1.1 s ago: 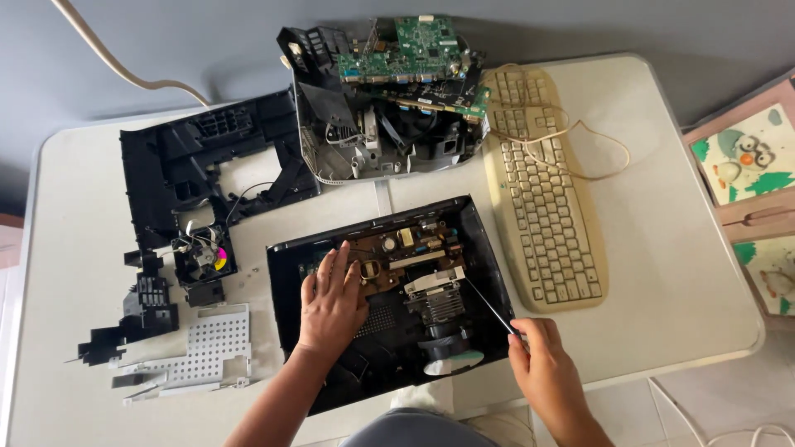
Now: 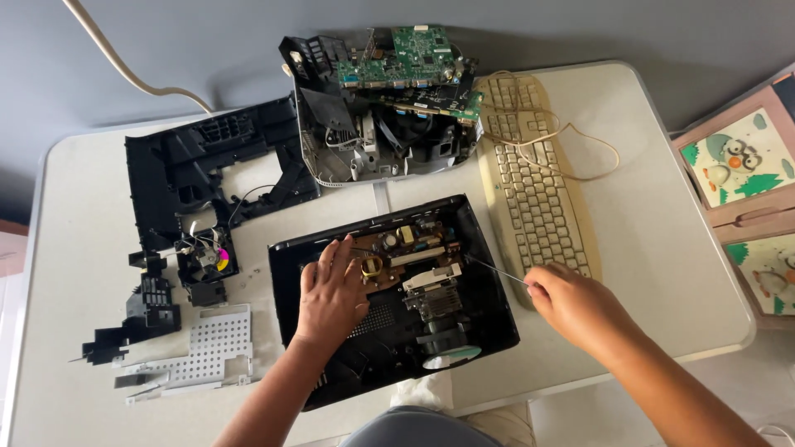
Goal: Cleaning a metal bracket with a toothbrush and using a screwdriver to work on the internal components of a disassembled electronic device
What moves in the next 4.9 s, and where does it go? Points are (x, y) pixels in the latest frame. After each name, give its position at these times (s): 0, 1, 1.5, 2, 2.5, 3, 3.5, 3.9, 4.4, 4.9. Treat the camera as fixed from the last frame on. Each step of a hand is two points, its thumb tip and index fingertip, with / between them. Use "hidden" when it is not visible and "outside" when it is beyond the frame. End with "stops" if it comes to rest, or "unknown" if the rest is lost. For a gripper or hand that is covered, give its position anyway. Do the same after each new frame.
long metal screwdriver: (513, 278) (515, 284) (460, 234) (409, 250) (406, 256) stops
left hand: (357, 300)/(356, 262) (376, 304)/(368, 262) (365, 305)/(360, 262) (365, 307)/(358, 264) (365, 308)/(357, 266) (367, 310)/(357, 271) (370, 313)/(360, 270) (353, 272)/(352, 270) (365, 252)/(361, 244) (365, 248)/(357, 244)
right hand: (535, 291)/(534, 286) (531, 296)/(525, 282) (488, 256)/(485, 242) (436, 257)/(433, 250) (431, 258)/(432, 258) (428, 258)/(432, 258) (435, 258)/(434, 256) (429, 260)/(428, 254) (430, 258)/(432, 256) (430, 259)/(433, 258)

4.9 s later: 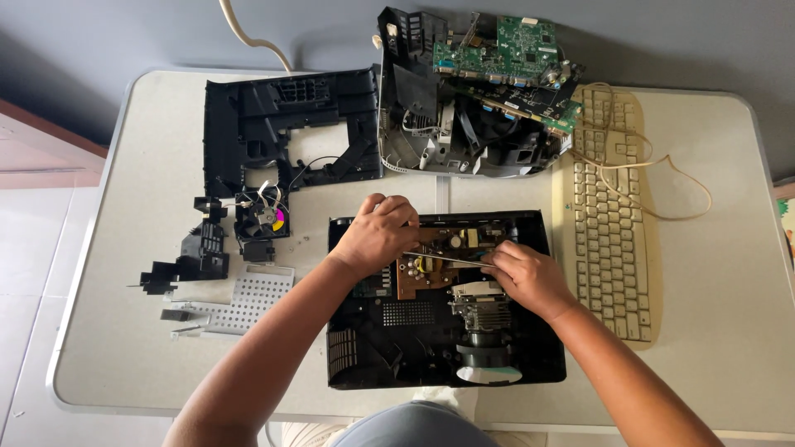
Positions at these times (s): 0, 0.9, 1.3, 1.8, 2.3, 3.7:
left hand: (420, 241)/(413, 236) (404, 236)/(397, 230) (360, 220)/(350, 219) (362, 268)/(360, 264) (363, 290)/(358, 292) (409, 261)/(404, 256)

